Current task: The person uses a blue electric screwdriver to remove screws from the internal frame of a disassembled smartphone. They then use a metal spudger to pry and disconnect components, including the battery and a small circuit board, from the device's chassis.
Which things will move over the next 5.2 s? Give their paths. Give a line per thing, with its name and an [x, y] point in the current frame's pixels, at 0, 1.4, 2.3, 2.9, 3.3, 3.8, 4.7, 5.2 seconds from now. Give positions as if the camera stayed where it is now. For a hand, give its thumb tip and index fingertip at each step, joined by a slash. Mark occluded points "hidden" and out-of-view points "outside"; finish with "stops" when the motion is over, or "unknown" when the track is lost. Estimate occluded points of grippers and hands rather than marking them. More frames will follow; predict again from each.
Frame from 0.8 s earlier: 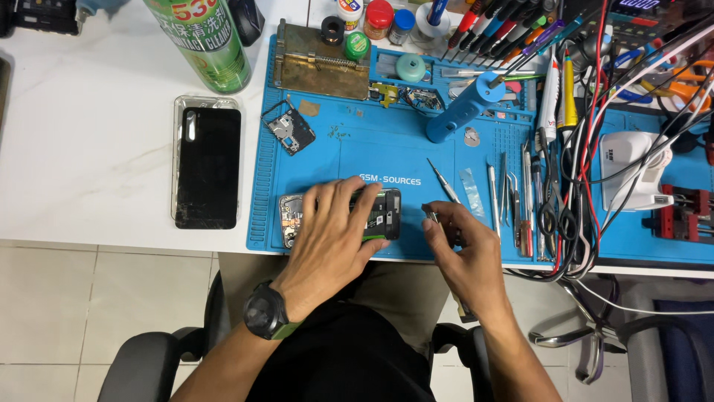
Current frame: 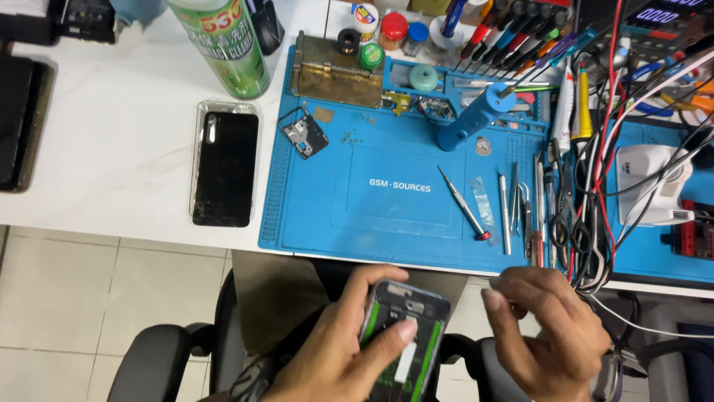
disassembled smartphone chassis with green strips: [402, 352] [400, 390] [403, 393] [395, 389] [394, 393] outside outside [408, 389]
metal spudger with pale yellow end: hidden [531, 354] [537, 370] [543, 382] [552, 396] [546, 348] [463, 312] [490, 305]
left hand: [411, 330]/[407, 286] [403, 373]/[404, 325] [409, 377]/[405, 335] [411, 385]/[410, 331] [415, 388]/[411, 334] outside/[417, 348] [418, 394]/[390, 334] [415, 385]/[386, 336]
right hand: [490, 294]/[501, 297] [422, 343]/[433, 338] [433, 348]/[442, 334] [413, 358]/[426, 353] [425, 369]/[421, 367] [422, 382]/[429, 372] [409, 353]/[419, 357] [429, 316]/[433, 317]

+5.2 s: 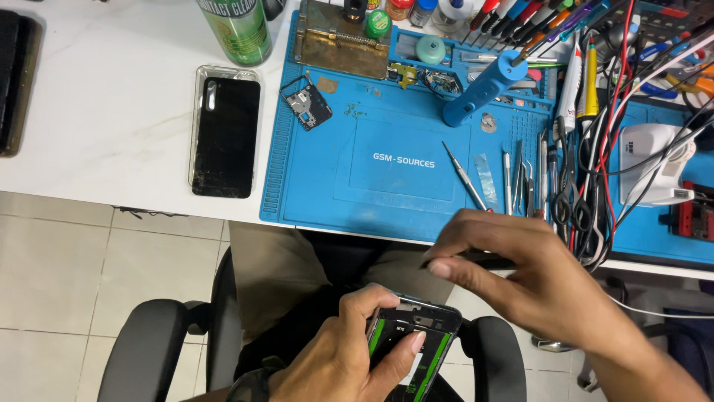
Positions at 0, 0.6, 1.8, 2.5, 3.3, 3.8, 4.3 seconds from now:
disassembled smartphone chassis with green strips: [408, 355] [400, 355] [409, 368] [407, 354] [404, 357] [402, 359] [394, 348]
metal spudger with pale yellow end: [496, 265] [557, 344] [491, 296] [522, 307] [556, 320] [495, 288] [500, 267]
left hand: [416, 351]/[387, 305] [412, 355]/[386, 305] [420, 364]/[392, 321] [407, 350]/[405, 306] [405, 351]/[405, 310] [403, 354]/[399, 316] [394, 340]/[396, 303]
right hand: [435, 275]/[438, 279] [430, 310]/[442, 311] [431, 334]/[437, 334] [468, 277]/[486, 277] [444, 325]/[457, 318] [439, 324]/[449, 320] [441, 319]/[436, 265]

